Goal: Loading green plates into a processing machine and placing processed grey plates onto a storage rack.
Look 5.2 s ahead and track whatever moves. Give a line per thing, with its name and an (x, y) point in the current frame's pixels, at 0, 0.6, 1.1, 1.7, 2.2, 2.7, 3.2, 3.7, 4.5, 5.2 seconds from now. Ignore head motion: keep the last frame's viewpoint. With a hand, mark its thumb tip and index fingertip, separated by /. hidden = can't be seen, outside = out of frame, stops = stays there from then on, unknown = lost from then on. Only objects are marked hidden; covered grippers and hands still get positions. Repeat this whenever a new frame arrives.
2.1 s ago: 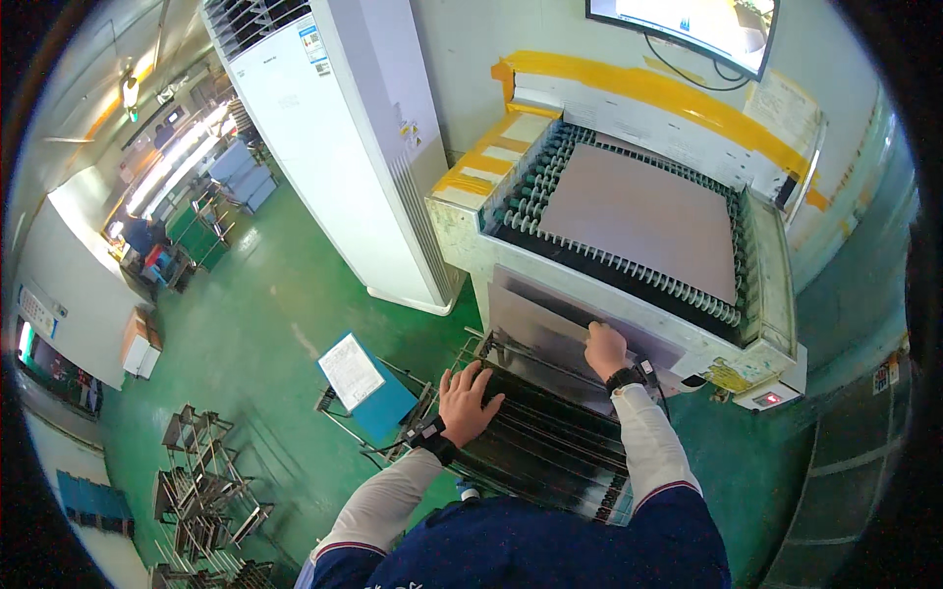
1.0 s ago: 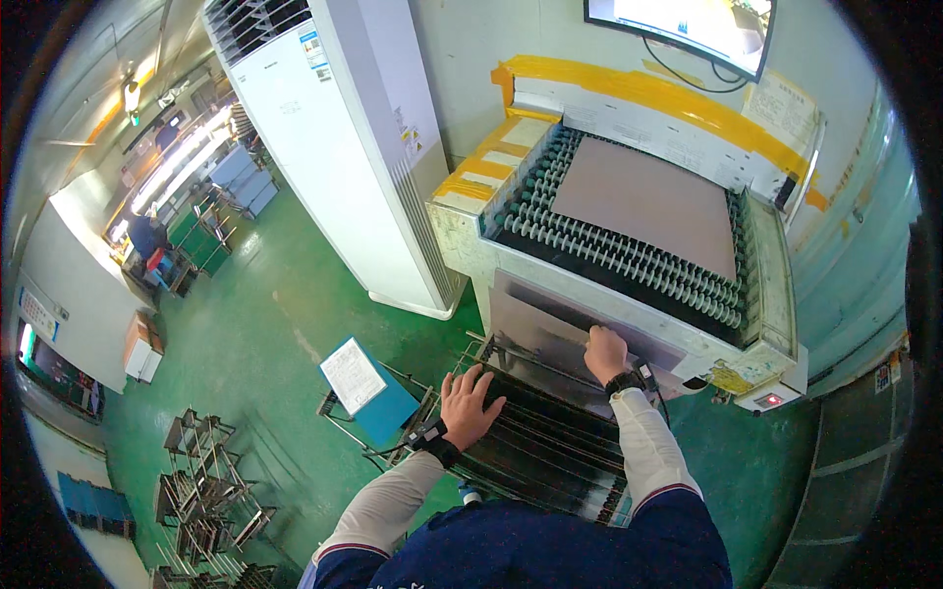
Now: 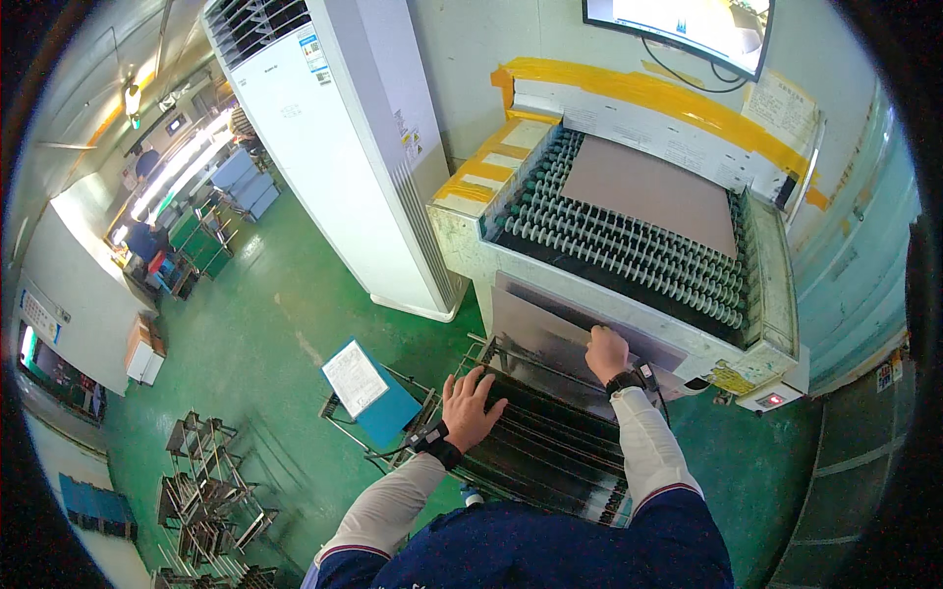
pinkish-grey metal plate: (569, 353) (569, 351) (568, 352) (574, 335) (647, 207) (654, 260) (660, 239) (665, 205) stops
right hand: (589, 345)/(594, 340) (592, 343)/(594, 337) (593, 342)/(594, 338) (617, 311)/(626, 309) (705, 285)/(703, 280) (656, 296)/(655, 297) (634, 291)/(623, 294) (600, 312)/(600, 311) (601, 333)/(605, 319) (593, 342)/(599, 338)

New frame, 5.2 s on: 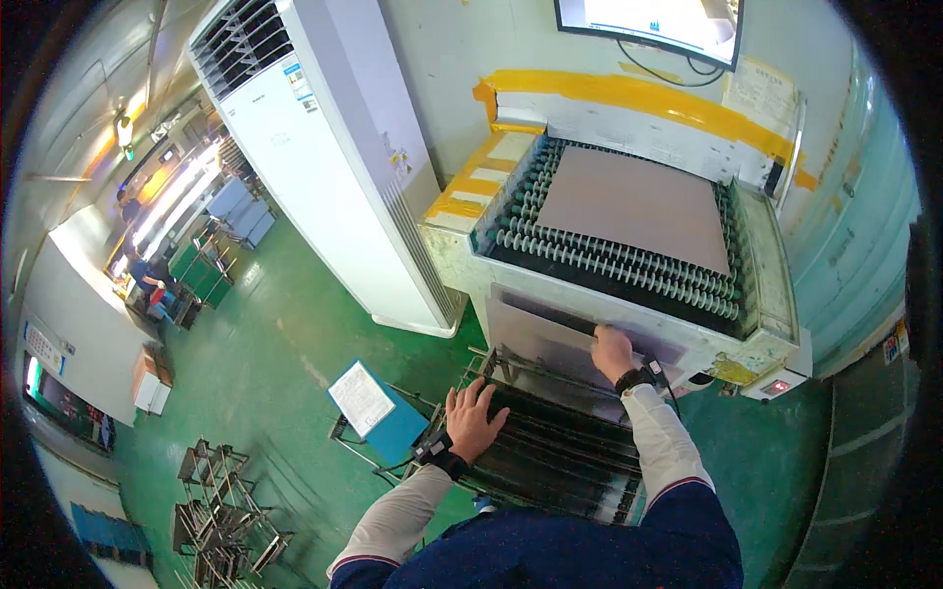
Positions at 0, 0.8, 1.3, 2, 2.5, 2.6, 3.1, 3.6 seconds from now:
pinkish-grey metal plate: (569, 358) (570, 353) (571, 351) (567, 359) (571, 291) (585, 232) (615, 240) (627, 255)
right hand: (593, 346)/(598, 342) (598, 342)/(604, 339) (606, 345)/(599, 327) (589, 345)/(593, 342) (642, 283)/(657, 282) (685, 262)/(689, 256) (655, 306)/(656, 301) (643, 310)/(638, 313)

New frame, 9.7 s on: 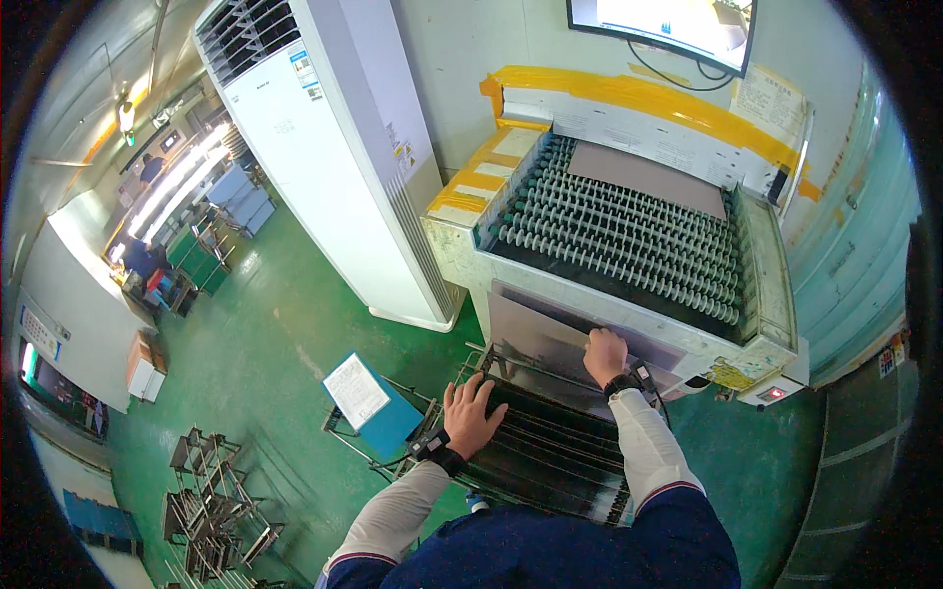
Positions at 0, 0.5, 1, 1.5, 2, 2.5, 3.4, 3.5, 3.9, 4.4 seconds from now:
pinkish-grey metal plate: (569, 355) (569, 355) (569, 354) (569, 355) (569, 355) (568, 355) (634, 191) (636, 186) (626, 213) (646, 210)
right hand: (588, 347)/(593, 342) (588, 346)/(593, 341) (588, 346)/(593, 341) (588, 347)/(593, 342) (588, 346)/(593, 342) (588, 346)/(593, 342) (703, 248)/(704, 243) (693, 263)/(693, 255) (659, 263)/(662, 261) (653, 254)/(647, 255)

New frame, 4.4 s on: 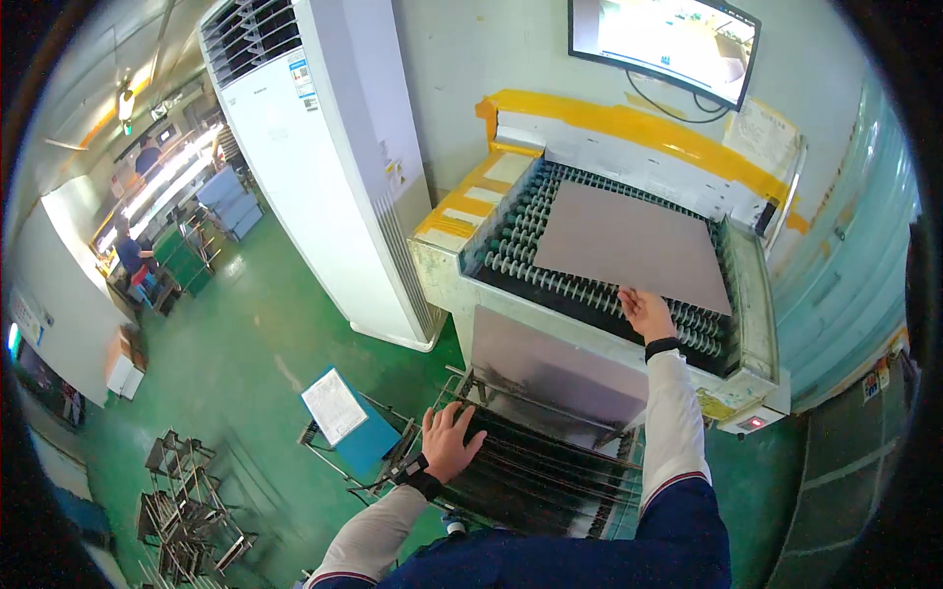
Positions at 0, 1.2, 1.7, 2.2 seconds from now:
pinkish-grey metal plate: (553, 373) (551, 371) (546, 386) (572, 277)
right hand: (638, 285)/(631, 285) (566, 367)/(567, 357) (556, 370)/(559, 368) (656, 312)/(661, 304)

